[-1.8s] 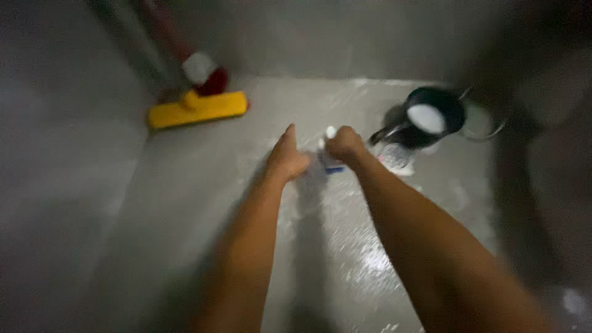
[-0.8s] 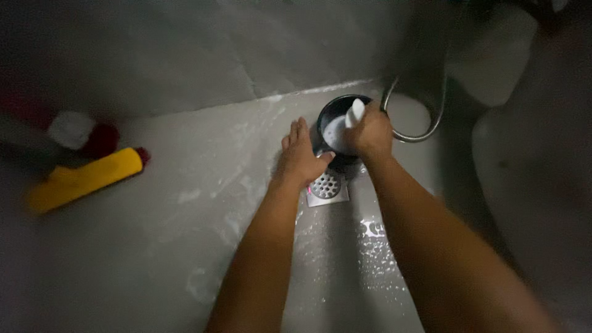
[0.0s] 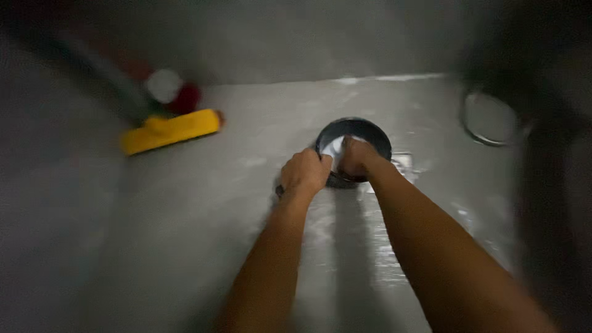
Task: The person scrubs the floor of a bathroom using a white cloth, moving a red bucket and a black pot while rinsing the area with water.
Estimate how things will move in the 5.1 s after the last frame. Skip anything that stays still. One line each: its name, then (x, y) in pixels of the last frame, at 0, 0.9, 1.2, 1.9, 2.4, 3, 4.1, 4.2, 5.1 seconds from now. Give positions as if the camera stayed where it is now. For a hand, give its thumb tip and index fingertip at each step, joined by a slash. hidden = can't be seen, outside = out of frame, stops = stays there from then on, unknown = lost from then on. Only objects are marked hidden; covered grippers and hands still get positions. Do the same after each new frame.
white and blue scrub brush: (342, 157) (143, 178) (75, 215) outside (46, 182) (81, 203) outside (5, 226) outside
black pot-shaped water dipper: (353, 150) outside stops
left hand: (326, 158)/(316, 173) outside outside outside outside outside outside outside outside
right hand: (345, 166)/(349, 139) (124, 186)/(160, 163) (62, 225)/(89, 210) outside (9, 173)/(34, 164) (73, 188)/(96, 178) outside outside/(9, 219) outside/(18, 251)

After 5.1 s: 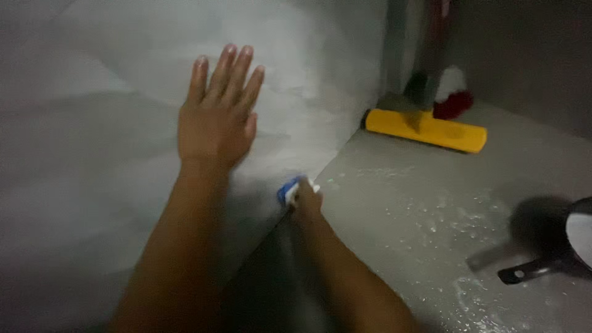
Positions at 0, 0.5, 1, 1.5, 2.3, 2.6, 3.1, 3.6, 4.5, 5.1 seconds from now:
white and blue scrub brush: (295, 191) (306, 105) (302, 131) (291, 192) (293, 166) (294, 153) (277, 232) (301, 208) (314, 200) (304, 208)
left hand: (256, 113)/(262, 64) (259, 110)/(265, 60) (261, 108)/(266, 57) (259, 104)/(267, 56) (260, 113)/(271, 70) (260, 99)/(270, 68) (272, 120)/(283, 92) (270, 118)/(285, 87) (249, 158)/(258, 126) (222, 189)/(218, 151)
right hand: (307, 168)/(320, 173) (305, 103)/(333, 107) (305, 120)/(331, 135) (298, 170)/(318, 180) (291, 157)/(322, 168) (286, 150)/(308, 143) (289, 224)/(291, 215) (299, 206)/(305, 192) (315, 208)/(316, 196) (303, 214)/(310, 206)

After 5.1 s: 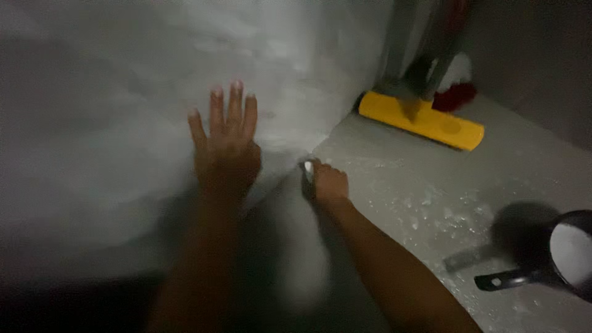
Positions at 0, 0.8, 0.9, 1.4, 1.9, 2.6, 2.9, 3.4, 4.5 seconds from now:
white and blue scrub brush: (309, 172) (356, 116) (371, 107) (358, 113) (377, 114) (340, 166) (380, 121) (379, 110) (381, 118)
left hand: (243, 140)/(246, 101) (333, 163)/(312, 149) (338, 162)/(313, 151) (338, 168)/(313, 151) (345, 165)/(321, 148) (347, 163)/(322, 145) (343, 165)/(320, 147) (345, 166)/(322, 149) (342, 170)/(321, 151)
right hand: (308, 177)/(315, 171) (357, 123)/(363, 117) (364, 115)/(371, 108) (356, 120)/(360, 116) (372, 123)/(381, 111) (344, 161)/(347, 153) (369, 137)/(375, 129) (370, 117)/(383, 106) (375, 125)/(386, 115)

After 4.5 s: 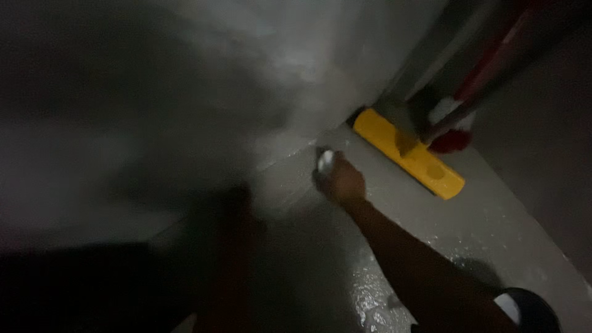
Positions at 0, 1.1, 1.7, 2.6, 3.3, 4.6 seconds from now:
white and blue scrub brush: (325, 164) (356, 168) (369, 226) (359, 262) (317, 307) (519, 297)
left hand: (266, 225)/(242, 193) (266, 212)/(247, 178) (332, 273)/(314, 224) (316, 304)/(304, 256) outside/(283, 290) (503, 320)/(492, 268)
right hand: (315, 174)/(332, 159) (340, 178)/(361, 165) (363, 230)/(381, 212) (357, 266)/(365, 259) (311, 319)/(325, 301) (529, 287)/(520, 287)

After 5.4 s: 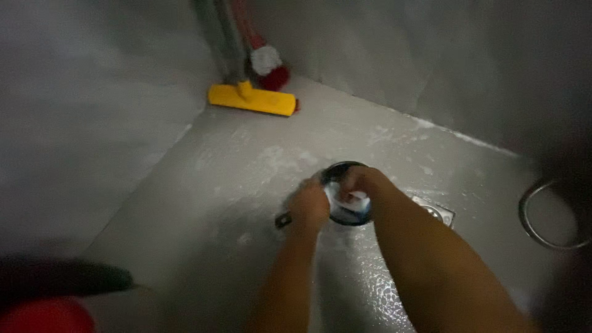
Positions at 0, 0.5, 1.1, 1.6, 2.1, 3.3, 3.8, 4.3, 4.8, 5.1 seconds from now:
white and blue scrub brush: (352, 202) (334, 194) (236, 217) (226, 227) (204, 270) (195, 304) (168, 328) (222, 255) (178, 278) (152, 323)
black pot-shaped water dipper: (348, 192) (317, 216) stops
left hand: (319, 194)/(312, 176) (286, 216)/(274, 206) (177, 304)/(157, 285) (193, 304)/(162, 277) (188, 309)/(162, 280) outside/(162, 324) outside outside outside outside
right hand: (342, 191)/(353, 188) (325, 184)/(333, 182) (233, 238)/(247, 204) (226, 240)/(235, 215) (199, 280)/(201, 254) (201, 314)/(212, 281) outside/(184, 307) (218, 269)/(233, 243) (169, 302)/(185, 277) (154, 326)/(165, 302)

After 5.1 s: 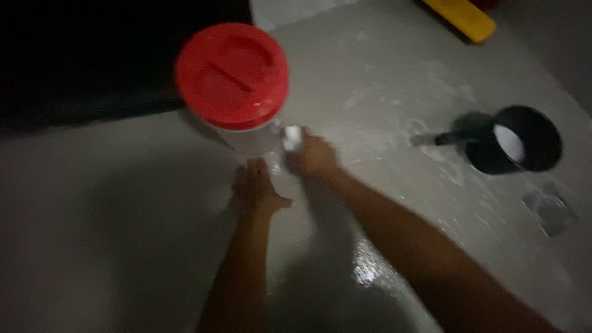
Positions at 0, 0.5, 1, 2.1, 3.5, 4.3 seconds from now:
white and blue scrub brush: (292, 140) (278, 162) (350, 119) (285, 170) (432, 199) (378, 187)
left hand: (292, 205)/(258, 158) (292, 203)/(255, 155) (282, 210)/(249, 157) (286, 207)/(253, 155) (324, 204)/(317, 147) (328, 202)/(323, 146)
right hand: (296, 142)/(308, 133) (279, 179)/(288, 161) (349, 116)/(358, 115) (281, 186)/(295, 166) (417, 199)/(433, 201) (375, 185)/(388, 177)

